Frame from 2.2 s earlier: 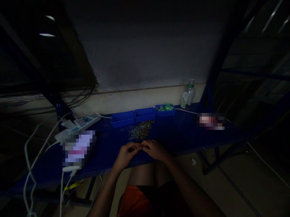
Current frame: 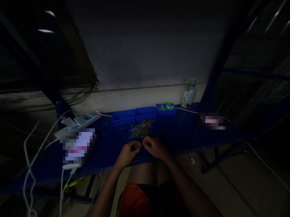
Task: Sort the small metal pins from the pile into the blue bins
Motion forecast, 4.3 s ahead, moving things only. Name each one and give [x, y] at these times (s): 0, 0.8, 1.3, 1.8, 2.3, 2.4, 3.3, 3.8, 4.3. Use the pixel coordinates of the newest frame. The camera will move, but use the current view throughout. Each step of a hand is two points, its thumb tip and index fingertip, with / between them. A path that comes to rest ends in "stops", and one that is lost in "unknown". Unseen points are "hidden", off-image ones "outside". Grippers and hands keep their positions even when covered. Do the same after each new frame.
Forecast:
small metal pin: [142, 144] [142, 145] [141, 144] [142, 144] [142, 145] [142, 145] [142, 143] [139, 123] hidden
left hand: [140, 147]/[142, 146] [141, 147]/[142, 145] [140, 146]/[141, 144] [141, 146]/[143, 145] [140, 147]/[141, 144] [141, 148]/[142, 145] [140, 146]/[142, 146] [140, 124]/[140, 124] [141, 115]/[140, 113]
right hand: [145, 144]/[143, 144] [143, 147]/[142, 147] [143, 146]/[142, 146] [145, 144]/[143, 145] [143, 146]/[142, 147] [144, 146]/[142, 147] [144, 143]/[143, 144] [147, 138]/[146, 136] [147, 138]/[145, 137]

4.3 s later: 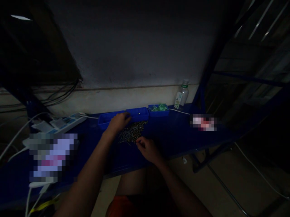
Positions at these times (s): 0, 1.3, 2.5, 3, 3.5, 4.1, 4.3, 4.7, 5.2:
left hand: [132, 118]/[131, 115] [123, 145]/[123, 145] [130, 147]/[131, 144] [132, 149]/[133, 148] [132, 150]/[134, 148] [131, 148]/[132, 147] [130, 149]/[130, 145] [128, 147]/[130, 145] [132, 151]/[135, 148]
right hand: [138, 143]/[136, 143] [137, 144]/[135, 145] [136, 147]/[134, 148] [135, 149]/[134, 148] [135, 147]/[134, 148] [137, 145]/[136, 145] [135, 148]/[134, 148] stops

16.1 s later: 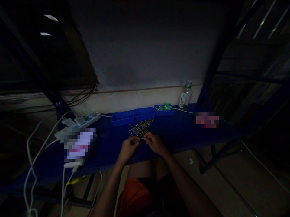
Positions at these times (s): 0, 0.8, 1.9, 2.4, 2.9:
small metal pin: [142, 139] [143, 139] [143, 140] [136, 126] hidden
left hand: [139, 142]/[141, 140] [142, 143]/[144, 142] [141, 144]/[144, 142] [135, 128]/[135, 127] [132, 133]/[133, 129]

